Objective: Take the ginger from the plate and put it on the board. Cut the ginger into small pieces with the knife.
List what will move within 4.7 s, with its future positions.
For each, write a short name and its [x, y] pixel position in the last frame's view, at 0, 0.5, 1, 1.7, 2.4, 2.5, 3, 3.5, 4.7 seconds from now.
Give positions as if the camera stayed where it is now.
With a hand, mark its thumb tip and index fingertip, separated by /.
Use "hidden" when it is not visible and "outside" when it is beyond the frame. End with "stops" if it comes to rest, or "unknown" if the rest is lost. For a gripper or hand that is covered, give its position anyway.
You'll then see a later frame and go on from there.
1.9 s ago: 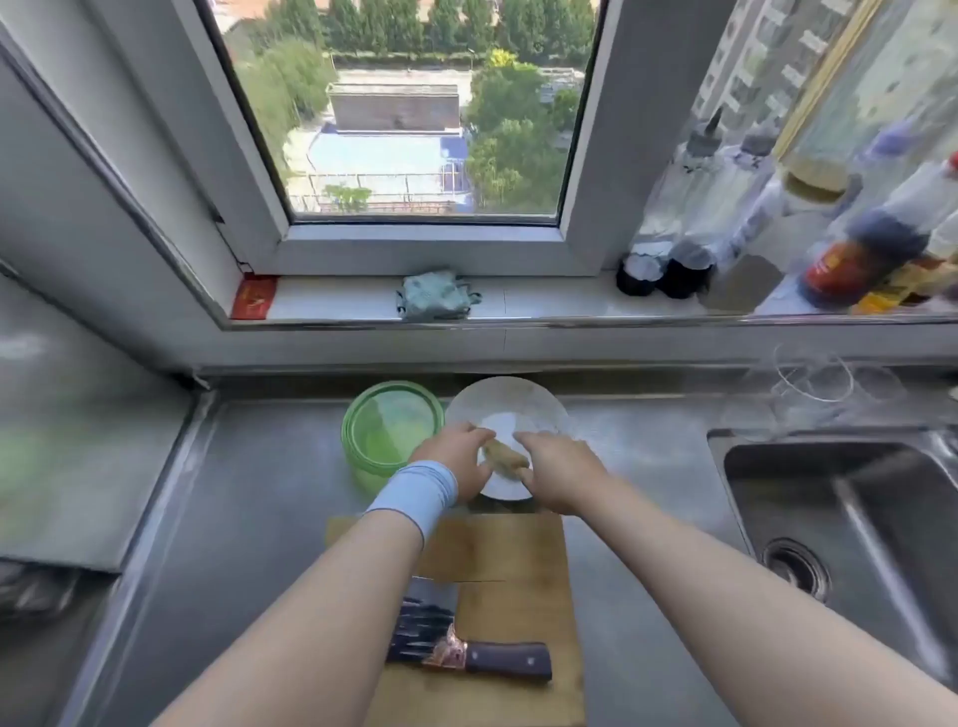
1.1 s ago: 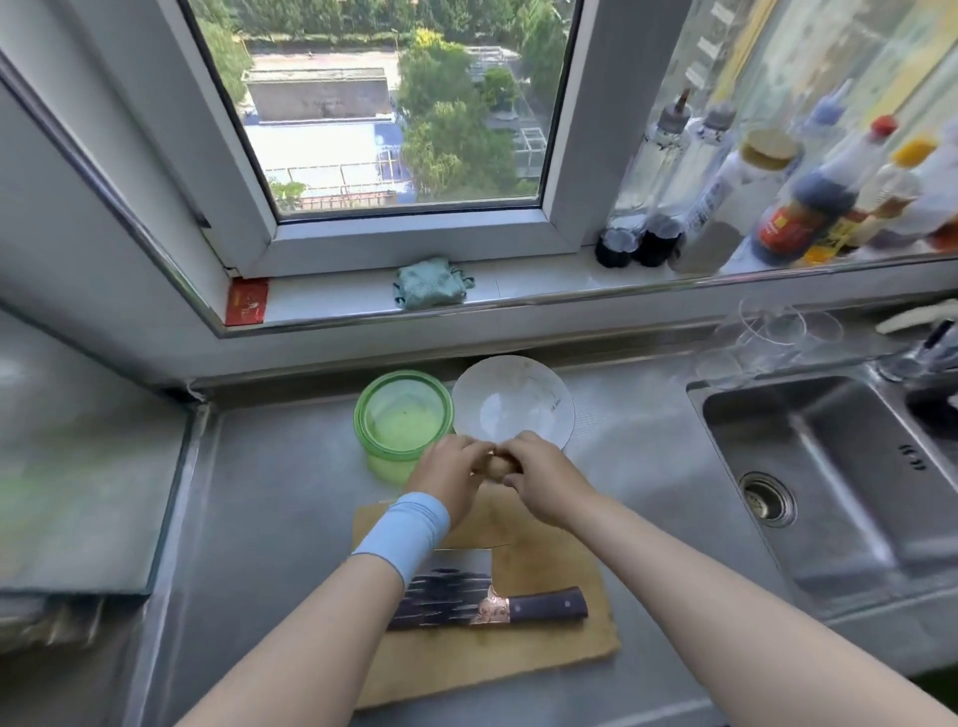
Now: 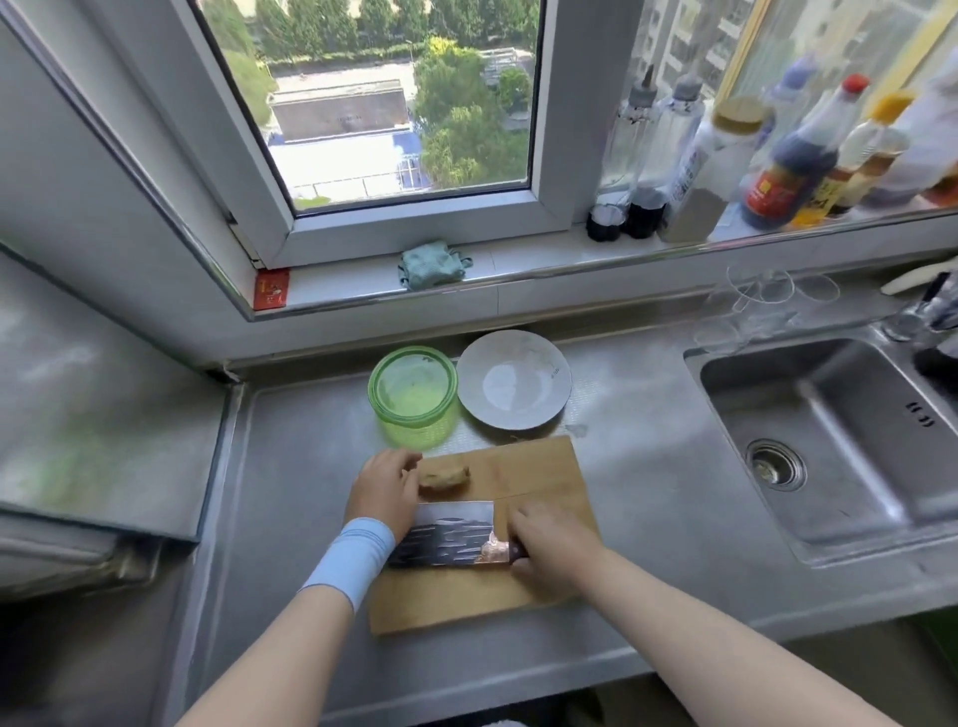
ginger root: [442, 475] [442, 475] [454, 484] [454, 523] [455, 527] [455, 527] hidden hidden hidden
cleaver with dark handle: [467, 538] [511, 478] [494, 468] [465, 479] [441, 514] [446, 518] [457, 514] [456, 510] [451, 495]
left hand: [410, 471]/[418, 459] [349, 476]/[360, 462] [442, 504]/[445, 479] [460, 551]/[454, 527] [454, 525]/[458, 517] [452, 523]/[456, 513] [458, 518]/[457, 517] [456, 518]/[456, 517] [452, 523]/[456, 526]
right hand: [520, 559]/[522, 541] [574, 513]/[577, 506] [521, 500]/[544, 523] [497, 509]/[490, 498] [483, 534]/[468, 512] [488, 545]/[473, 522] [498, 529]/[484, 508] [498, 520]/[487, 505] [493, 506]/[498, 507]

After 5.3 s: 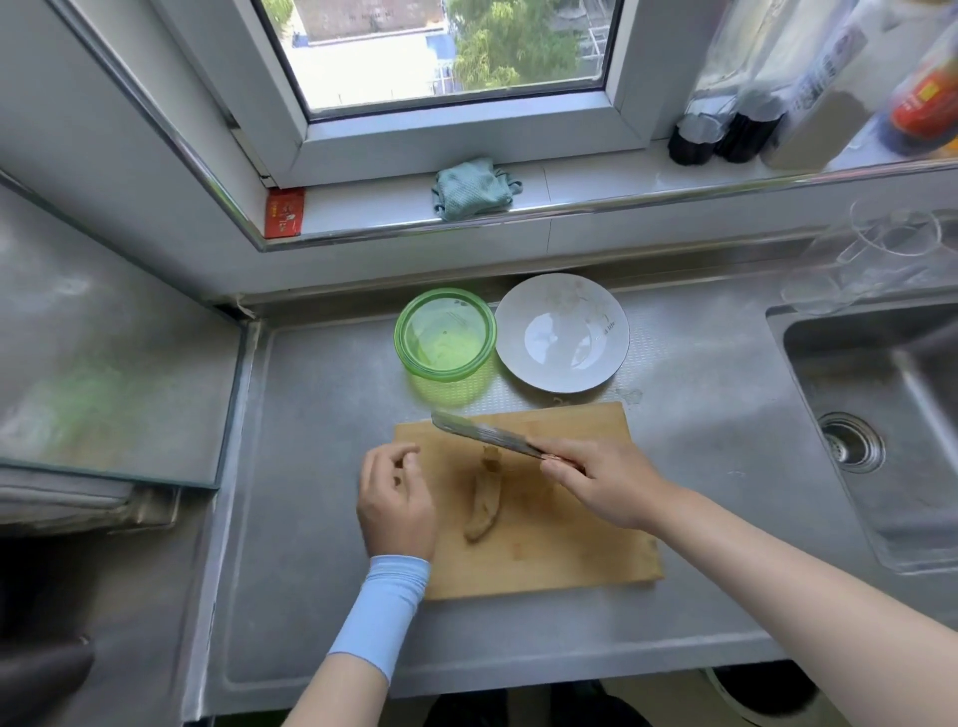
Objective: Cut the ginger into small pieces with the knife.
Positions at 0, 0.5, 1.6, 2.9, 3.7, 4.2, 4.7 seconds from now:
cleaver with dark handle: [495, 438] [537, 427] [536, 427] [536, 427] [536, 427] [536, 427] [530, 437]
small ginger end piece: [491, 456] [491, 456] [466, 451] [420, 429] [410, 433] stops
left hand: [407, 459]/[418, 453] [461, 444]/[473, 434] [456, 450]/[452, 448] [410, 432]/[415, 432] [466, 507]/[500, 470] [472, 527]/[447, 514] [500, 513]/[487, 512]
right hand: [545, 457]/[528, 438] [571, 478]/[565, 434] [467, 451]/[468, 444] [419, 434]/[417, 421] [485, 518]/[495, 513] [517, 509]/[496, 496] [564, 498]/[555, 446]

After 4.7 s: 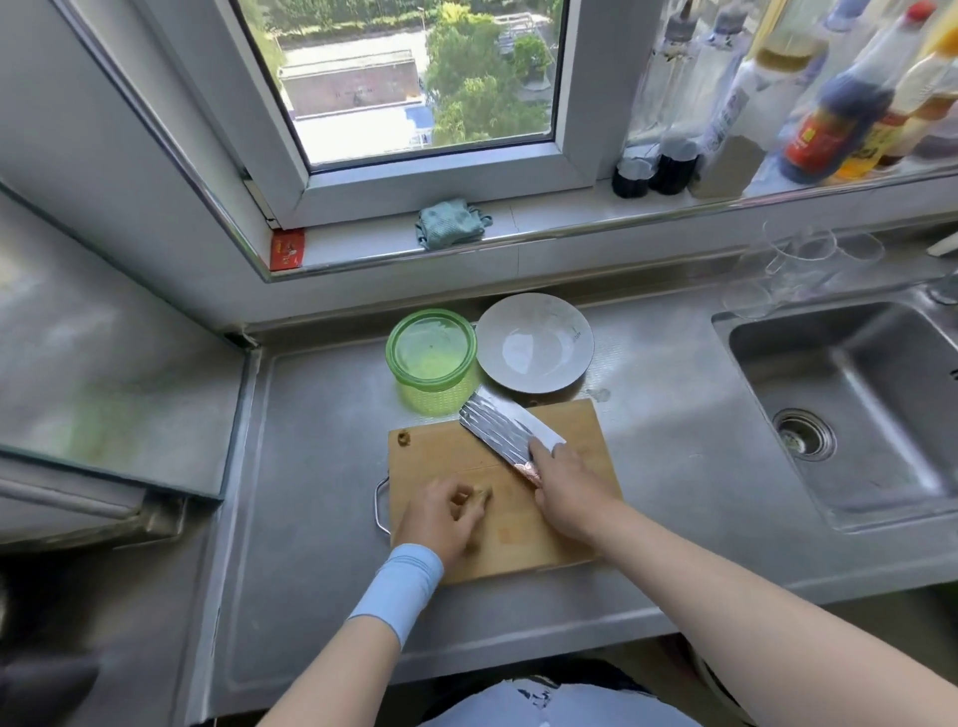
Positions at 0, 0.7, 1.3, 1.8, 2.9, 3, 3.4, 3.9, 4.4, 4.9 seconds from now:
ginger root: [469, 496] [470, 501] [476, 508] [472, 503] hidden hidden [462, 521] [456, 510] stops
cleaver with dark handle: [512, 436] [486, 475] [483, 472] [472, 469] [471, 490] [465, 490] [460, 491] [485, 456] [478, 465] [498, 462]
knobby ginger chunk: hidden hidden hidden hidden hidden hidden hidden [501, 455] [501, 455] [492, 426]
left hand: [487, 498]/[475, 499] [470, 493]/[472, 489] [477, 523]/[471, 516] [471, 519]/[471, 516] [470, 532]/[474, 525] [469, 530]/[474, 524] [445, 516]/[453, 505] [462, 522]/[461, 502] [421, 436]/[425, 426] [498, 438]/[496, 429]
right hand: [543, 482]/[533, 438] [527, 508]/[512, 486] [520, 502]/[513, 490] [515, 505]/[501, 484] [512, 512]/[524, 517] [506, 513]/[516, 517] [505, 511]/[512, 516] [521, 484]/[525, 488] [516, 491]/[508, 470] [529, 496]/[513, 462]

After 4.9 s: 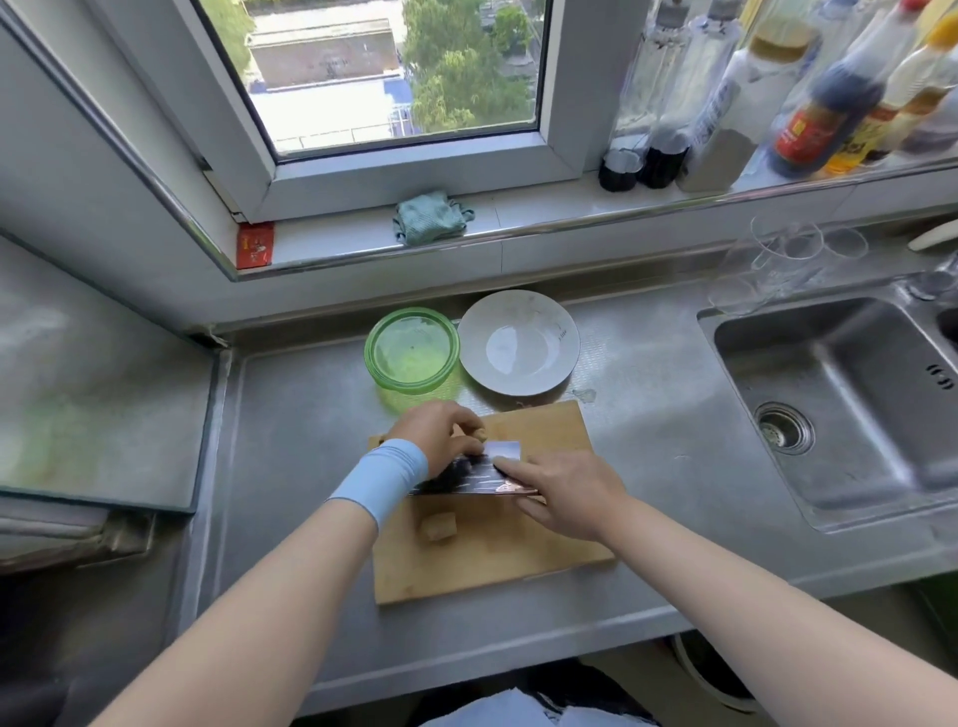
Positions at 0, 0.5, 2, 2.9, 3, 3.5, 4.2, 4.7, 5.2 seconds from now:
ginger root: [439, 526] [439, 526] [449, 514] [474, 504] [474, 504] hidden hidden hidden [477, 503]
cleaver with dark handle: [482, 469] [480, 457] [472, 469] [472, 477] [468, 477] [467, 489] [472, 489] stops
knobby ginger chunk: [476, 436] hidden [400, 476] stops
left hand: [482, 447]/[481, 437] [382, 425]/[390, 428] [439, 536]/[442, 512] [463, 505]/[475, 504] [463, 502]/[475, 502] [458, 498]/[474, 497] [462, 499]/[474, 496] stops
right hand: [515, 507]/[498, 472] [524, 490]/[510, 454] [509, 504]/[499, 497] [509, 510]/[497, 488] [511, 511]/[496, 485] [518, 533]/[502, 501] [525, 524]/[508, 502] stops

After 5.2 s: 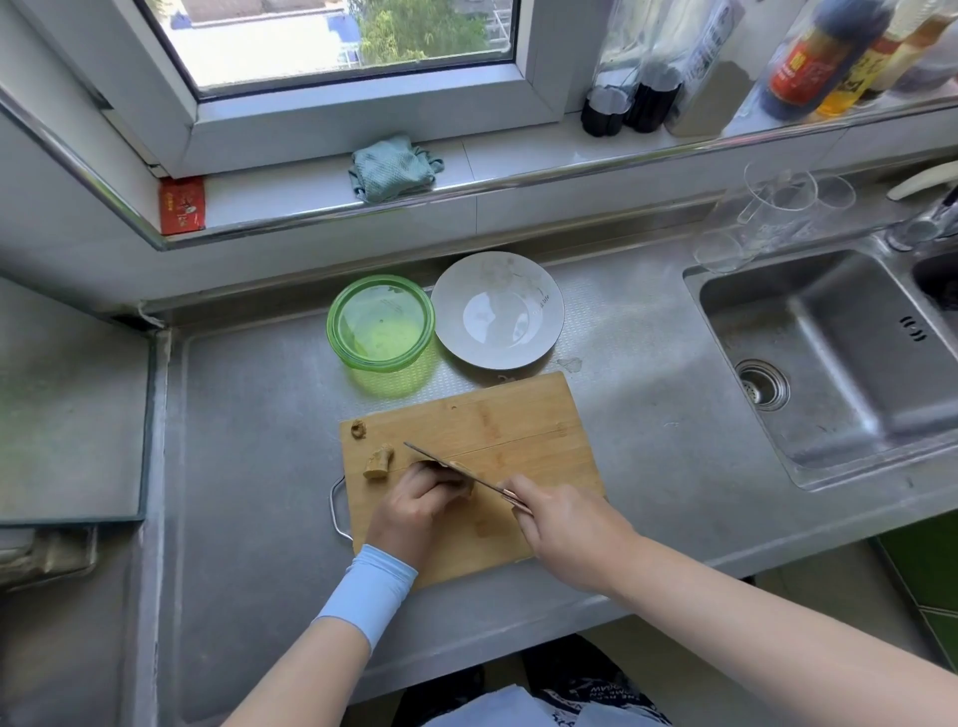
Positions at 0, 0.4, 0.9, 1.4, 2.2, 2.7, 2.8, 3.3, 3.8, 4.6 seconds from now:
cleaver with dark handle: [461, 472] [460, 466] [462, 435] [485, 409] [482, 397] stops
knobby ginger chunk: [377, 463] [377, 463] [377, 463] [377, 463] [377, 463] [377, 463] [377, 463] [377, 463] [376, 461] [358, 461]
thin ginger slice: hidden hidden [467, 457] [467, 457] [407, 420] [372, 427] stops
left hand: [447, 491]/[460, 484] [448, 490]/[460, 485] [457, 486]/[461, 484] [452, 445]/[456, 436] [407, 433]/[399, 431] [356, 438]/[362, 428] [352, 438]/[356, 434] [355, 425]/[353, 408] [371, 462]/[368, 441] [460, 501]/[469, 470]
right hand: [518, 505]/[505, 493] [513, 500]/[505, 493] [509, 466]/[499, 472] [524, 445]/[512, 410] [418, 414]/[413, 429] [389, 419]/[373, 418] [378, 417]/[361, 409] [389, 416]/[375, 394] [428, 416]/[402, 412] [494, 493]/[487, 482]

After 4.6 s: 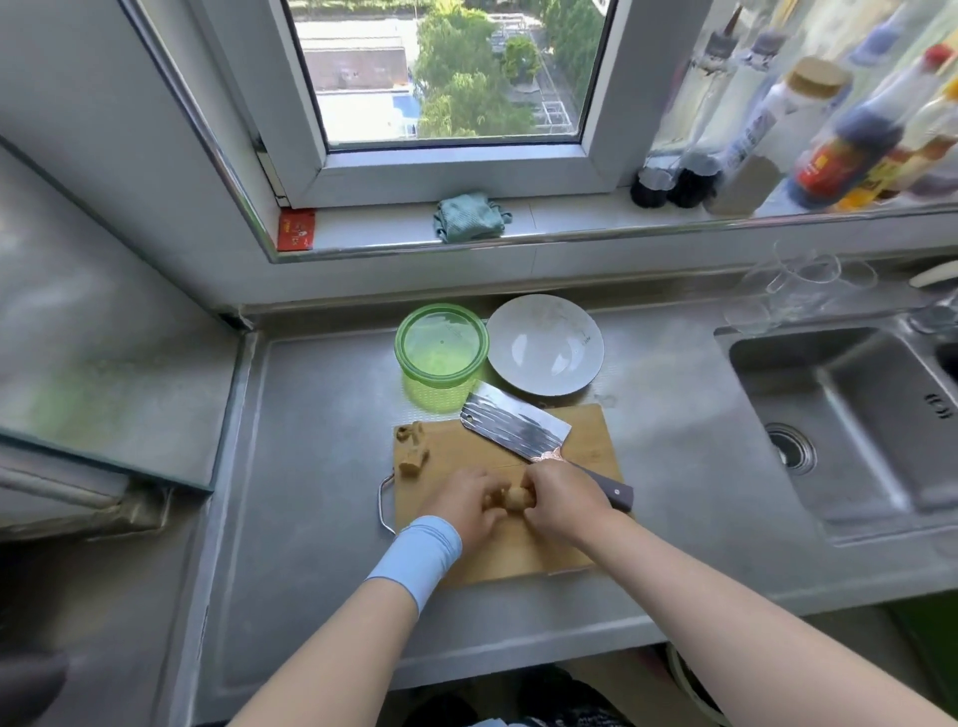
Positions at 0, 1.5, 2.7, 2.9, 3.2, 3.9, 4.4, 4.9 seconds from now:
ginger root: [515, 498] [467, 445] stops
cleaver with dark handle: [524, 429] [524, 429] [519, 425] [518, 426] [538, 418] [481, 494] [468, 503] [476, 514]
knobby ginger chunk: [412, 459] [422, 453] [492, 500] [492, 504] [479, 518] [473, 539] [471, 518] [471, 523]
left hand: [500, 507]/[510, 481] [414, 449]/[407, 443] [506, 497]/[497, 497] [497, 511]/[495, 497] [492, 523]/[469, 530] [483, 548]/[484, 540] [473, 528]/[475, 525] [471, 525]/[471, 525]
right hand: [533, 503]/[527, 493] [465, 444]/[468, 431] [564, 478]/[546, 453] [578, 472]/[557, 437] [589, 479]/[590, 419] [532, 516]/[518, 495] [521, 511]/[508, 495] [532, 524]/[519, 514]

